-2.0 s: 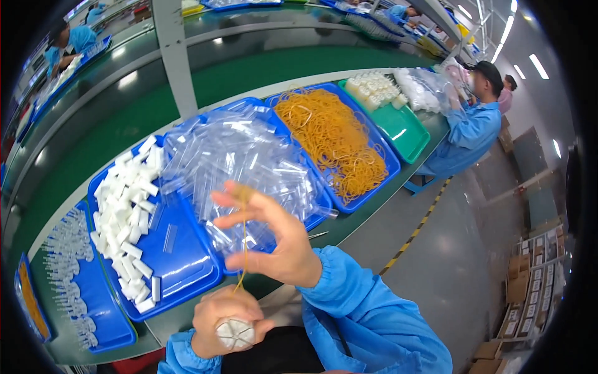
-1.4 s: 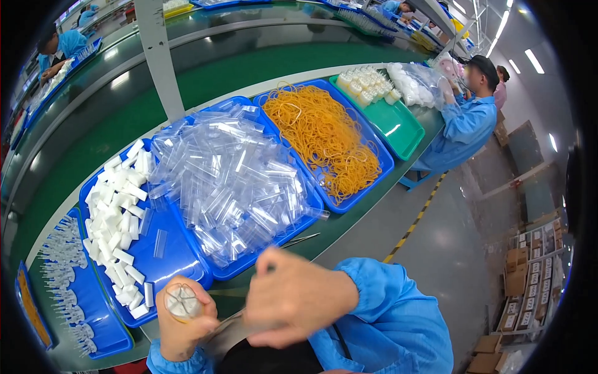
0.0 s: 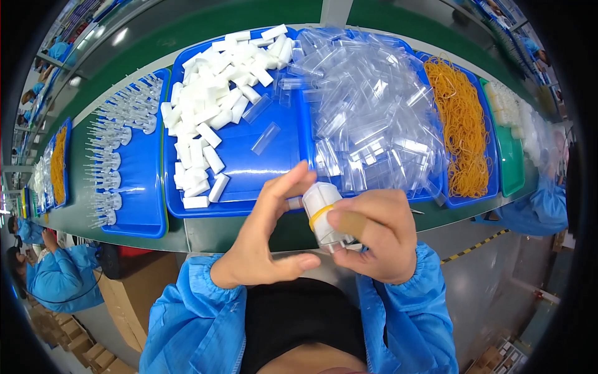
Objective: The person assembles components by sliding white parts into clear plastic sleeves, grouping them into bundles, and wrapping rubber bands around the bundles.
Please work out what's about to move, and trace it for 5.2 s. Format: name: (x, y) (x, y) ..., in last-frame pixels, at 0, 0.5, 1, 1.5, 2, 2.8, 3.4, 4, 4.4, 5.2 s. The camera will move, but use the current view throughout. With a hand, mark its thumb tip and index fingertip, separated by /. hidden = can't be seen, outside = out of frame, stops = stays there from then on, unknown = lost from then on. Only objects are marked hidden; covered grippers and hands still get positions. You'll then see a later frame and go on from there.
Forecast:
bundle of white parts in clear sleeves: (326, 215) (325, 240) (329, 219) (345, 222) (331, 233) (335, 216) (533, 154) (506, 130) hidden hidden
yellow rubber band: (320, 214) (326, 245) (330, 219) (348, 220) (331, 228) (342, 215) (534, 156) hidden hidden hidden
left hand: (321, 258)/(305, 163) (316, 273)/(316, 202) (325, 259)/(310, 182) (327, 254)/(327, 184) (322, 260)/(325, 195) (317, 243)/(318, 200) (267, 191)/(267, 167) (241, 174)/(243, 155) (190, 193)/(187, 182) (131, 133)/(127, 128)
right hand: (333, 242)/(331, 216) (335, 269)/(337, 200) (340, 254)/(346, 186) (359, 223)/(362, 161) (336, 264)/(338, 193) (352, 224)/(349, 183) (534, 168)/(545, 163) (509, 128)/(513, 123) (519, 133)/(525, 129) (238, 192)/(229, 189)

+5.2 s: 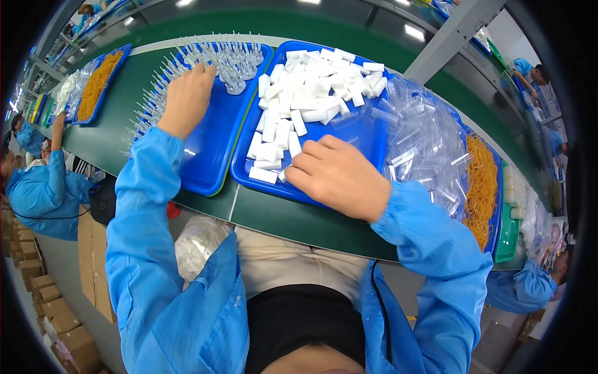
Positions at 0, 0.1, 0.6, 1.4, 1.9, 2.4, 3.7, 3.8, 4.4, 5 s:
clear pronged holder: hidden (216, 94) (260, 155) (331, 183) (328, 193) (327, 183) (334, 199) (333, 200) (326, 198) (252, 163)
white wedge-shaped part: hidden hidden (354, 167) (367, 167) (361, 170) (336, 190) (349, 202) (348, 203) hidden hidden
white wedge-shaped part: hidden hidden hidden hidden hidden hidden (370, 152) (370, 152) (336, 202) hidden
left hand: (206, 84)/(207, 77) (213, 95)/(215, 88) (261, 168)/(273, 155) (322, 204)/(335, 193) (317, 213)/(332, 203) (313, 201)/(326, 184) (319, 225)/(339, 213) (319, 226)/(339, 214) (318, 214)/(319, 203) (259, 182)/(253, 171)
right hand: (312, 180)/(305, 173) (307, 177)/(301, 171) (341, 183)/(341, 159) (370, 167)/(358, 144) (368, 167)/(357, 146) (347, 190)/(339, 169) (369, 156)/(371, 138) (370, 155)/(373, 138) (342, 204)/(348, 190) (302, 145)/(301, 123)

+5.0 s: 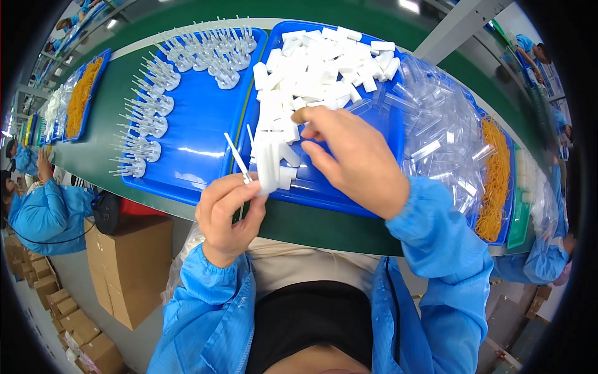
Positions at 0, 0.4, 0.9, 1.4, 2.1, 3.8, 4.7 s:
clear pronged holder: (254, 172) (259, 171) (337, 196) (323, 183) (335, 181) (344, 193) (341, 188)
white wedge-shaped part: hidden (305, 122) (378, 149) (394, 155) (373, 167) (366, 181) (353, 188)
left hand: (264, 190)/(257, 184) (265, 189)/(265, 181) (323, 232)/(343, 216) (314, 209)/(333, 205) (321, 206)/(344, 198) (330, 223)/(350, 211) (322, 213)/(345, 205)
right hand: (310, 145)/(307, 120) (305, 156)/(291, 140) (381, 150)/(378, 125) (390, 150)/(382, 137) (378, 170)/(370, 154) (388, 174)/(377, 167) (378, 186)/(368, 181)

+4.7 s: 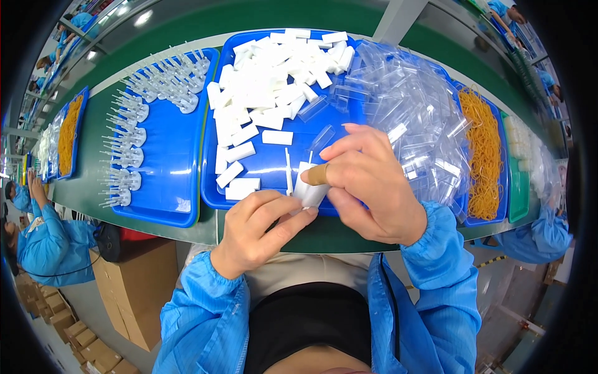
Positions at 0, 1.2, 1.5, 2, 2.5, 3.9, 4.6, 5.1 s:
clear pronged holder: (305, 192) (264, 191) (299, 198) (297, 192) (254, 187) (293, 201) (291, 195) (299, 198)
white wedge-shaped part: hidden (293, 125) (310, 153) (303, 192) hidden hidden hidden hidden
white wedge-shaped part: hidden hidden hidden hidden hidden (305, 143) (289, 201) hidden
white wedge-shaped part: hidden hidden hidden hidden hidden (319, 148) (319, 186) (301, 201)
left hand: (291, 219)/(309, 208) (264, 214)/(273, 205) (288, 232)/(306, 217) (289, 209)/(287, 205) (255, 209)/(240, 203) (281, 223)/(300, 222) (284, 213)/(276, 210) (304, 226)/(291, 193)
right hand: (336, 185)/(323, 181) (300, 139)/(289, 120) (320, 145)/(315, 128) (309, 195)/(312, 170) (293, 142)/(289, 122) (319, 137)/(321, 120) (299, 203)/(301, 181) (299, 217)/(302, 194)

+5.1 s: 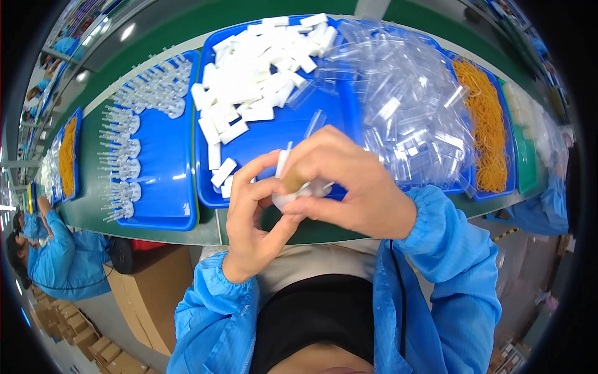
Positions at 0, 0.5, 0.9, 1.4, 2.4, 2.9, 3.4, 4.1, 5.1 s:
clear pronged holder: (295, 187) (236, 149) (386, 188) (414, 223) (500, 224) hidden hidden hidden (558, 114)
left hand: (305, 216)/(287, 183) (236, 163)/(228, 138) (387, 233)/(367, 167) (402, 256)/(406, 219) (512, 214)/(506, 196) unknown
right hand: (295, 206)/(295, 182) (546, 224)/(549, 207) (441, 242)/(436, 242) (422, 199)/(421, 193) (397, 217)/(395, 218) (395, 218)/(397, 217) (408, 187)/(408, 189) (428, 143)/(422, 142) (396, 146)/(389, 148)

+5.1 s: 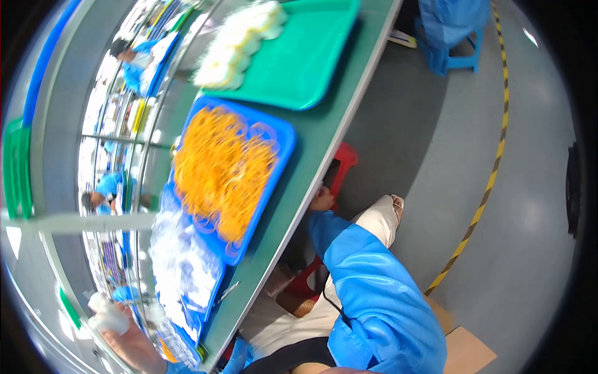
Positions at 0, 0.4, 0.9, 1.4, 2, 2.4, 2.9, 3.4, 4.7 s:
clear pronged holder: (108, 316) (178, 355) (188, 360) (205, 350) (206, 338) (198, 330) stops
clear plastic sleeve: hidden hidden (315, 270) (309, 289) (197, 334) (170, 315) (186, 321) (189, 318) (194, 318)
left hand: (107, 330)/(97, 307) (185, 373)/(177, 354) (198, 373)/(185, 359) (215, 360)/(203, 350) (217, 347)/(205, 338) (206, 340)/(196, 330) (203, 333)/(194, 325) (203, 333)/(196, 324) (200, 329)/(197, 322)
right hand: (314, 183)/(317, 187) (329, 221)/(331, 218) (312, 272)/(309, 268) (306, 294)/(310, 284) (195, 338)/(197, 327) (172, 324)/(162, 300) (183, 324)/(179, 305) (191, 324)/(184, 307) (195, 323)/(187, 305)

